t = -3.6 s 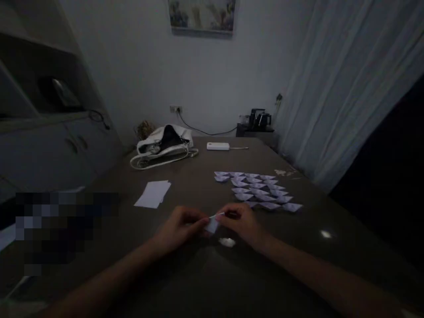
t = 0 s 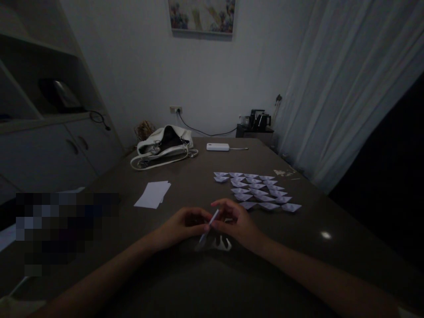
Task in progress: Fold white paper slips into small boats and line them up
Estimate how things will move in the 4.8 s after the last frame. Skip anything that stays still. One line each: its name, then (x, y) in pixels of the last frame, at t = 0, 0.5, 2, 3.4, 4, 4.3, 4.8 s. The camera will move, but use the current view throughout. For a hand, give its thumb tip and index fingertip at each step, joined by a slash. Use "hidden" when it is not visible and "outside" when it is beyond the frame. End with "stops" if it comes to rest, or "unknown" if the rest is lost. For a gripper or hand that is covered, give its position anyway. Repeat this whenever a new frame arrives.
white folded paper slip: (211, 223) (211, 223) (217, 229) (212, 222) (212, 226) stops
left hand: (211, 229)/(214, 224) (212, 231)/(213, 223) (211, 231)/(217, 223) (212, 223)/(212, 212) (210, 223)/(210, 225) (211, 225)/(210, 227) (213, 221)/(213, 222)
right hand: (211, 225)/(212, 207) (211, 226)/(211, 207) (212, 231)/(211, 208) (212, 222)/(214, 223) (212, 223)/(218, 228) (215, 226)/(224, 229) (216, 224)/(218, 223)

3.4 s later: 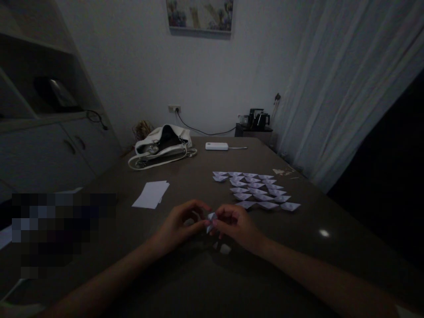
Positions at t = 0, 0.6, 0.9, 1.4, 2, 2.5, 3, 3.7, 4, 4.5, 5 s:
white folded paper slip: (211, 222) (210, 227) (213, 227) (212, 229) (211, 228) (210, 221) (211, 216) (209, 232) stops
left hand: (211, 223)/(210, 212) (208, 223)/(208, 225) (209, 225)/(209, 228) (211, 222)/(212, 223) (212, 222)/(210, 220) (212, 224)/(211, 220) (207, 220)/(206, 221) (212, 225)/(208, 232) (212, 224)/(206, 235) (212, 226)/(207, 232) (210, 228)/(206, 228)
right hand: (211, 222)/(213, 223) (210, 223)/(217, 228) (214, 226)/(223, 229) (214, 224)/(217, 223) (212, 220)/(211, 224) (217, 214)/(218, 218) (223, 208)/(222, 211) (210, 230)/(212, 225) (210, 227)/(211, 228) stops

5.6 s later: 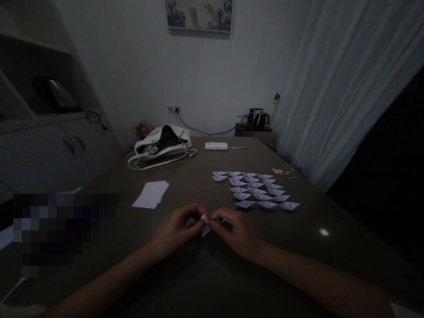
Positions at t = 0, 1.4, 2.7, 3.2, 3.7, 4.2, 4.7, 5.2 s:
white folded paper slip: (206, 226) (210, 224) (208, 217) (208, 220) (206, 225) (205, 224) (204, 232) (210, 231)
left hand: (208, 220)/(208, 220) (209, 216)/(208, 220) (211, 219)/(205, 219) (209, 220)/(210, 214) (210, 220)/(209, 221) (210, 215)/(203, 223) (208, 218)/(205, 225) (209, 220)/(206, 229)
right hand: (209, 222)/(209, 227) (213, 218)/(213, 224) (209, 219)/(214, 219) (209, 221)/(214, 216) (208, 226)/(211, 217) (209, 219)/(211, 228) (208, 225)/(211, 235) (211, 217)/(218, 228)

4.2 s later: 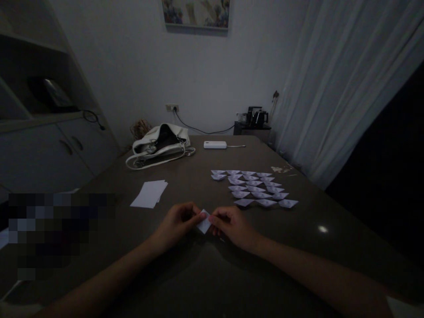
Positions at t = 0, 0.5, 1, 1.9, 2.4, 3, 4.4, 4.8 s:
left hand: (209, 214)/(202, 221) (206, 217)/(203, 224) (207, 219)/(204, 227) (208, 218)/(203, 234) (212, 219)/(207, 229) (210, 215)/(205, 225) (207, 215)/(208, 213) (207, 222)/(207, 217)
right hand: (207, 217)/(209, 226) (207, 224)/(210, 233) (210, 216)/(216, 227) (207, 218)/(210, 234) (206, 223)/(207, 237) (210, 216)/(206, 235) (209, 224)/(214, 233) (212, 217)/(215, 213)

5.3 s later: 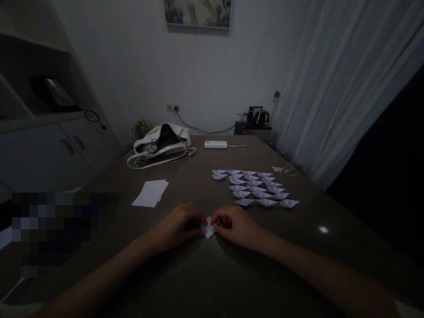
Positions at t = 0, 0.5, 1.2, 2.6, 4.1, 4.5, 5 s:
right hand: (216, 228)/(211, 226) (213, 236)/(210, 232) (214, 236)/(211, 235) (213, 225)/(214, 227) (216, 227)/(215, 226) (216, 226)/(215, 224) (217, 232)/(212, 231)

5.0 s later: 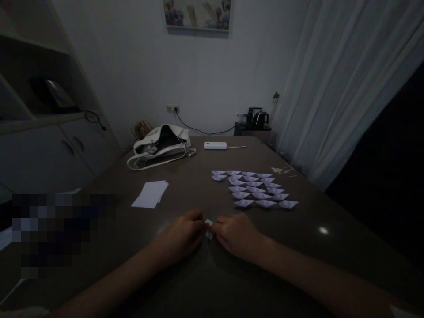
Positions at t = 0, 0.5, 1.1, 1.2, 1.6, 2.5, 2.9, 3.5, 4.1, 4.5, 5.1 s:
white folded paper slip: (209, 229) (211, 229) (210, 228) (209, 229) (207, 229) (208, 230) (208, 230) (207, 221) (207, 217) (207, 215) (207, 211)
left hand: (202, 232)/(206, 236) (200, 231)/(210, 233) (199, 228)/(205, 234) (199, 228)/(204, 234) (191, 230)/(199, 239) (202, 230)/(203, 228) (202, 228)/(206, 225) (201, 222)/(204, 216) (209, 222)/(206, 219) (207, 220)/(205, 212) (202, 217)/(203, 209)
right hand: (217, 232)/(212, 232) (223, 225)/(226, 230) (224, 228)/(223, 229) (221, 231)/(217, 229) (217, 234)/(212, 235) (216, 229)/(216, 228) (214, 229)/(208, 219) (208, 221)/(209, 213) (209, 217)/(206, 215) (209, 219)/(206, 211) (210, 217)/(209, 208)

